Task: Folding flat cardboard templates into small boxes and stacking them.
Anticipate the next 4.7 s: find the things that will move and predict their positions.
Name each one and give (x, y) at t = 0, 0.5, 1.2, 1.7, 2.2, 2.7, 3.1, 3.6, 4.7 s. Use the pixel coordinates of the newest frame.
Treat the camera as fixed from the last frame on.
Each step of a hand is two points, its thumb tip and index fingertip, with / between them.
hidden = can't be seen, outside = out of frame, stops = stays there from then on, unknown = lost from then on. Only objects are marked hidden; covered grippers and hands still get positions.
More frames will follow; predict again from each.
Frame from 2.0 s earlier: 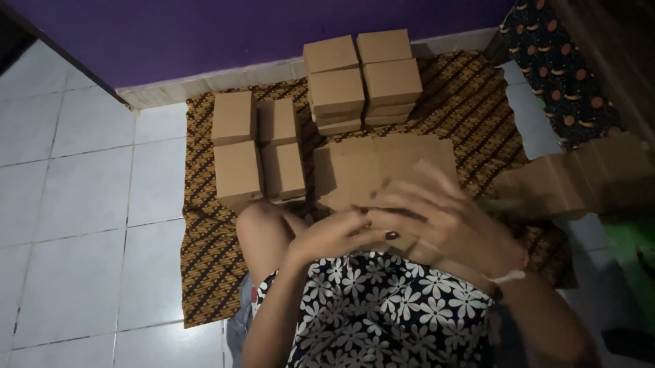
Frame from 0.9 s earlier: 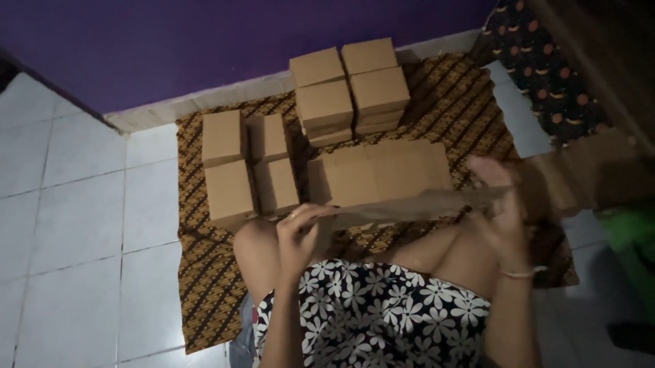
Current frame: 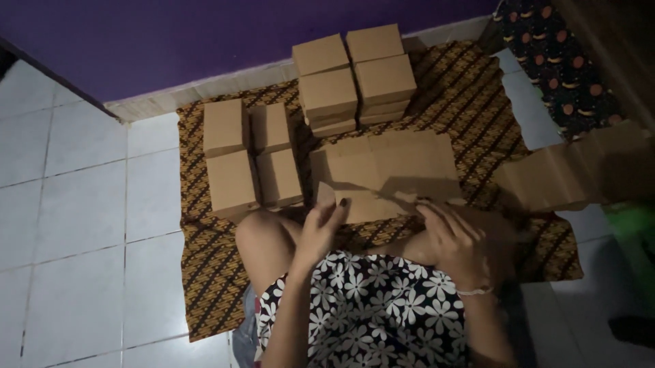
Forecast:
brown cardboard box template: (404, 203) (392, 199) (380, 199) (377, 198) (373, 197) (377, 197) (373, 194) (370, 192) (367, 180)
left hand: (344, 208)/(352, 212) (362, 208)/(363, 207) (385, 221)/(388, 206) (379, 223)/(385, 207) (375, 223)/(381, 210) (371, 215)/(371, 204) (375, 215)/(377, 206) (375, 218)/(379, 216) (368, 208)/(364, 210)
right hand: (423, 217)/(417, 205) (420, 213)/(420, 206) (413, 204)/(412, 204) (406, 207)/(406, 205) (398, 210)/(398, 208) (403, 204)/(406, 202) (396, 205)/(398, 203) (385, 208)/(388, 207) (380, 230)/(375, 226)

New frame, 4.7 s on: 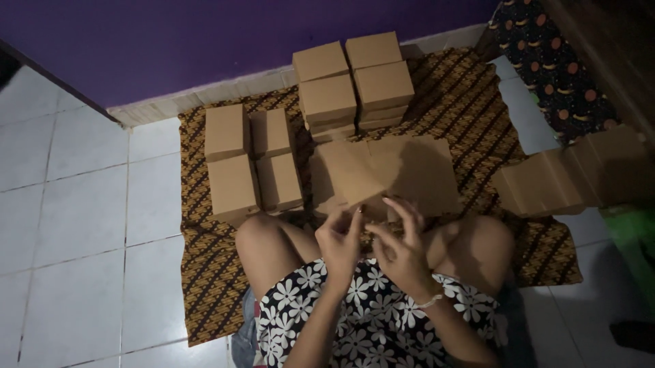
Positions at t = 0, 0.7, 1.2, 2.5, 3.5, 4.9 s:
brown cardboard box template: (362, 184) (393, 188) (381, 210) (404, 227) (398, 216) (383, 211)
left hand: (364, 211)/(360, 214) (404, 239)/(411, 220) (382, 213)/(378, 232) (407, 273)/(406, 281) (406, 244)/(407, 254) (401, 235)/(404, 230)
right hand: (376, 233)/(371, 229) (415, 229)/(475, 177) (391, 258)/(416, 234) (443, 236)/(442, 232) (422, 217)/(418, 207) (412, 225)/(419, 224)

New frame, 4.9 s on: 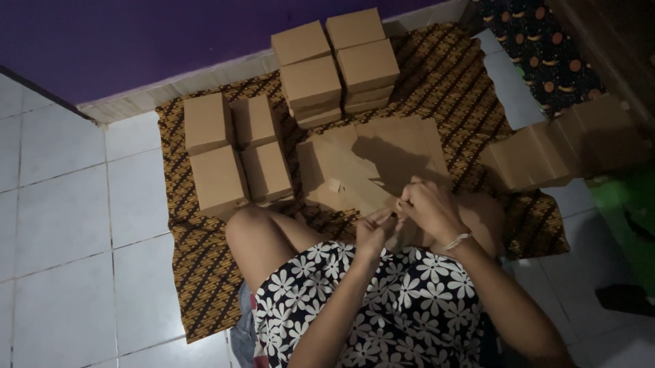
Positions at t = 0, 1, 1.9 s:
brown cardboard box template: (372, 194) (351, 183) (357, 187)
left hand: (392, 218)/(395, 212) (386, 213)/(380, 202) (377, 199)/(371, 191)
right hand: (402, 206)/(409, 205) (392, 198)/(398, 198) (377, 184)/(380, 187)

